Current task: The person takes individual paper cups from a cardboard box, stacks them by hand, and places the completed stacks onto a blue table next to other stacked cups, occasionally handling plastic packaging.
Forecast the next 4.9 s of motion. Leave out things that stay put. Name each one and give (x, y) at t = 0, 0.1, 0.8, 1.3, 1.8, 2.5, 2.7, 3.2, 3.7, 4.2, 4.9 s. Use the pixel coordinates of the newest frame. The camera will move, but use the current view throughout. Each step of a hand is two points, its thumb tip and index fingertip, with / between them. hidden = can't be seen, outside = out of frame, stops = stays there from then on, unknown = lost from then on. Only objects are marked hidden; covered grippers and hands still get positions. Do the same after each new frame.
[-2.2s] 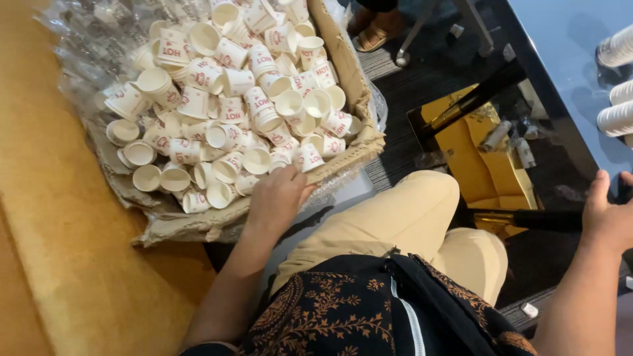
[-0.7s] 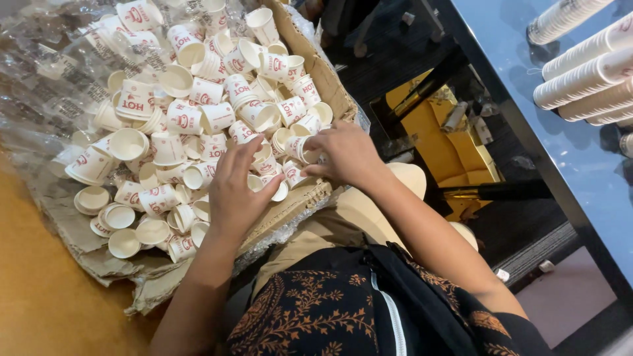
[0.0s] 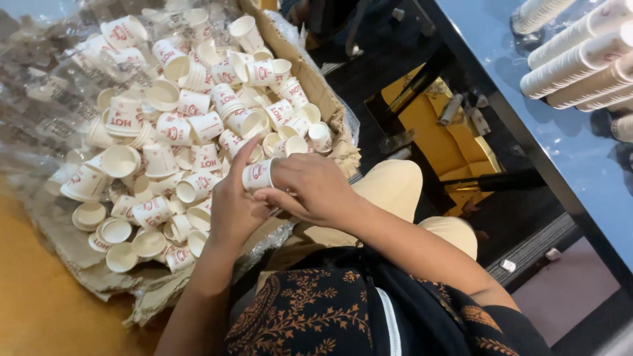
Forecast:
stack of white paper cups: (258, 175) (263, 179) (259, 179) (252, 186) (241, 196) (244, 191) (240, 189) (237, 191) (237, 194) (245, 196) (240, 185)
white paper cup: hidden hidden hidden (308, 122) (247, 183) hidden hidden hidden hidden hidden hidden
white paper cup: hidden hidden hidden hidden hidden (280, 101) (272, 136) hidden hidden hidden hidden
white paper cup: hidden hidden hidden hidden hidden hidden hidden (239, 148) (244, 176) hidden hidden
white paper cup: hidden hidden hidden hidden hidden (222, 127) (222, 127) (222, 127) (222, 127) (228, 112) (237, 174)
left hand: (277, 193)/(251, 138) (276, 194)/(252, 141) (281, 186)/(251, 147) (283, 188)/(252, 164) (270, 197)/(238, 163) (274, 189)/(249, 173) (271, 190)/(238, 163) (267, 190)/(237, 170) (267, 196)/(237, 154) (271, 194)/(245, 178) (271, 189)/(230, 151)
right hand: (261, 193)/(285, 188) (264, 193)/(280, 186) (271, 185)/(281, 179) (312, 150)/(297, 136) (251, 202)/(255, 195) (294, 122)/(288, 113) (288, 141)/(284, 145) (240, 135)/(260, 131) (252, 190)/(263, 190) (230, 109)/(249, 121) (261, 162)/(274, 160)

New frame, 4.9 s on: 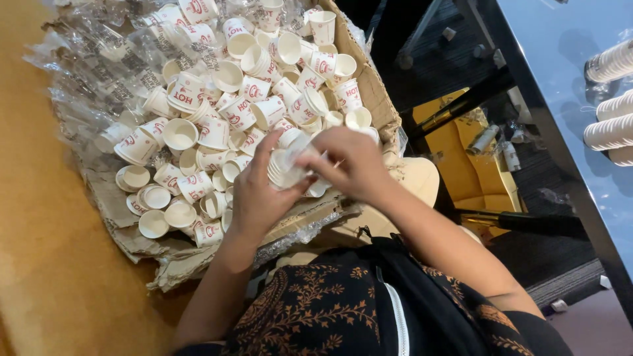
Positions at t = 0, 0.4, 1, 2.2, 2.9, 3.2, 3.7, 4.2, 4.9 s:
stack of white paper cups: (282, 170) (278, 186) (268, 172) (277, 177) (272, 174) (283, 181) (286, 179) (277, 180) (281, 177)
white paper cup: hidden hidden hidden (343, 94) (334, 109) (292, 159) hidden hidden hidden
white paper cup: hidden hidden hidden hidden hidden (327, 121) (336, 118) (287, 171) hidden
left hand: (310, 179)/(278, 135) (308, 195)/(285, 156) (298, 177)/(268, 143) (302, 183)/(282, 151) (299, 179)/(269, 141) (309, 192)/(281, 135) (308, 188)/(288, 148) (303, 190)/(283, 147) (305, 183)/(283, 149)
right hand: (308, 150)/(320, 150) (295, 169)/(302, 158) (318, 111)/(351, 65) (304, 137)/(311, 134) (322, 121)/(343, 127) (289, 170)/(307, 173) (335, 128)/(335, 114) (294, 180)/(297, 174) (358, 147)/(360, 137)

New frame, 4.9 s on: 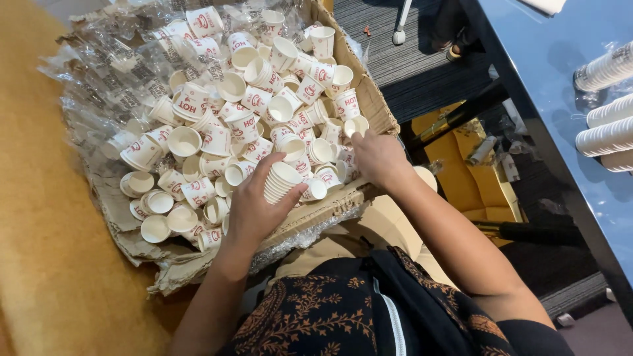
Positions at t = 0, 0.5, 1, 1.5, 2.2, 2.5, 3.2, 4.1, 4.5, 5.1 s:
stack of white paper cups: (282, 183) (283, 185) (276, 185) (277, 187) (279, 187) (286, 187) (293, 187) (286, 190) (291, 183) (303, 189)
white paper cup: (356, 128) (345, 143) (286, 177) hidden hidden hidden hidden hidden hidden hidden
white paper cup: hidden hidden hidden hidden (345, 109) (318, 132) hidden hidden hidden hidden
white paper cup: hidden hidden hidden hidden hidden hidden (341, 127) (296, 172) hidden hidden
white paper cup: hidden hidden hidden hidden hidden hidden hidden (358, 154) (348, 141) hidden
left hand: (306, 188)/(284, 155) (306, 190)/(282, 156) (300, 192)/(276, 150) (301, 191)/(270, 153) (304, 194)/(279, 157) (307, 195)/(278, 149) (311, 199)/(291, 152) (308, 201)/(283, 147) (310, 197)/(289, 151) (318, 203)/(303, 153)
right hand: (357, 153)/(359, 143) (344, 167)/(348, 140) (294, 187)/(288, 177) (307, 104)/(307, 104) (355, 138)/(356, 135) (328, 134)/(332, 140) (350, 128)/(342, 116) (301, 181)/(307, 179) (343, 152)/(343, 145) (320, 130)/(312, 114)

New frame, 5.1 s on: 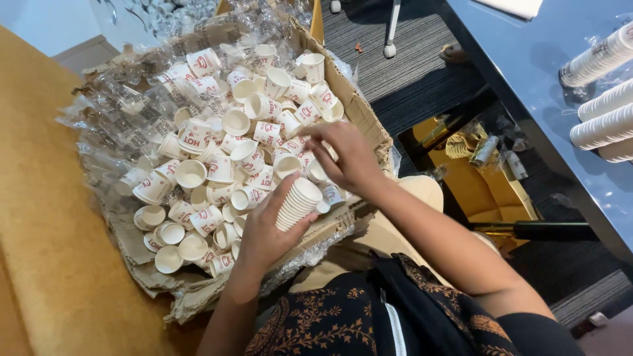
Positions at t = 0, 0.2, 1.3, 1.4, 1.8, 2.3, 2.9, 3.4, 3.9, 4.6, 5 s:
stack of white paper cups: (298, 205) (294, 201) (284, 201) (286, 195) (267, 204) (281, 200) (286, 204) (285, 207) (279, 213) (279, 185) (282, 198)
white paper cup: hidden (302, 115) (308, 162) (311, 166) (311, 164) (289, 176) hidden hidden hidden hidden hidden
white paper cup: hidden hidden hidden hidden hidden hidden hidden hidden (304, 138) (326, 141) (297, 179)
left hand: (313, 217)/(294, 171) (312, 213)/(286, 170) (301, 207)/(269, 173) (304, 201)/(273, 165) (285, 211)/(257, 176) (298, 211)/(272, 169) (300, 218)/(281, 176) (300, 217)/(278, 178) (298, 221)/(265, 188) (295, 194)/(266, 166) (298, 212)/(280, 174)
right hand: (308, 148)/(299, 134) (312, 138)/(294, 113) (324, 173)/(310, 141) (326, 170)/(316, 138) (325, 166)/(329, 139) (311, 182)/(312, 168) (302, 187)/(292, 166) (322, 125)/(320, 109) (306, 161)/(300, 142) (328, 142)/(317, 127) (295, 182)/(274, 166)

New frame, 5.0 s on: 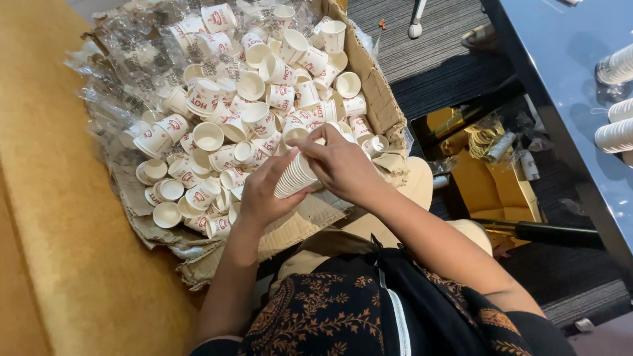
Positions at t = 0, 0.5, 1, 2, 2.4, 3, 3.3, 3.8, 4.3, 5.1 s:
stack of white paper cups: (296, 175) (272, 164) (280, 170) (291, 177) (287, 175) (289, 180) (293, 177) stops
white paper cup: hidden (312, 182) (312, 118) hidden hidden hidden hidden hidden hidden hidden
white paper cup: hidden hidden hidden hidden (336, 140) (300, 147) hidden hidden hidden hidden
white paper cup: hidden hidden hidden hidden hidden hidden (335, 144) (344, 111) hidden hidden
left hand: (310, 191)/(296, 150) (273, 169)/(267, 132) (277, 172)/(277, 135) (288, 182)/(292, 138) (282, 174)/(289, 135) (289, 181)/(291, 143) stops
right hand: (310, 160)/(291, 141) (309, 191)/(317, 168) (315, 128)/(321, 111) (323, 143)/(330, 121) (334, 161)/(342, 152) (292, 157)/(297, 149) (324, 150)/(334, 137) (333, 118)/(349, 100) (313, 143)/(312, 121) (306, 149)/(310, 132)

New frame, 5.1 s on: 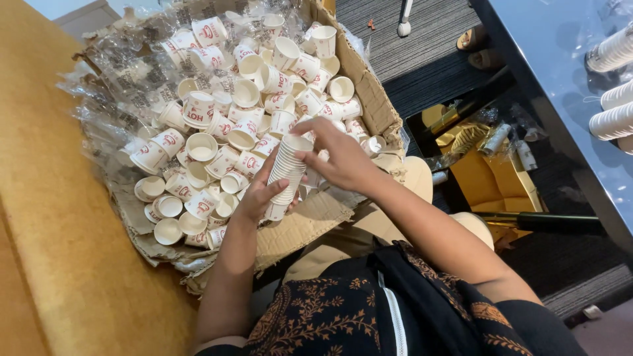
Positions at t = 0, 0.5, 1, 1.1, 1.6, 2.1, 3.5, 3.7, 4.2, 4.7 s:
stack of white paper cups: (287, 176) (289, 178) (289, 177) (289, 177) (367, 197) (632, 186) outside stops
clear plastic sleeve: hidden hidden hidden hidden hidden hidden outside outside outside (587, 210)
white paper cup: hidden (342, 94) (319, 101) (299, 138) hidden hidden hidden hidden hidden hidden
left hand: (285, 183)/(285, 144) (287, 185)/(288, 145) (289, 185)/(289, 145) (289, 186)/(289, 147) (346, 168)/(367, 163) outside/(603, 171) (571, 2)/outside outside (605, 157)/(595, 138) (530, 213)/(547, 206)
right hand: (299, 150)/(303, 134) (335, 103)/(341, 103) (322, 101)/(334, 82) (301, 129)/(299, 116) (364, 231)/(366, 146) (571, 191)/(624, 168) (607, 166)/outside (606, 166)/outside outside (536, 221)/(524, 200)

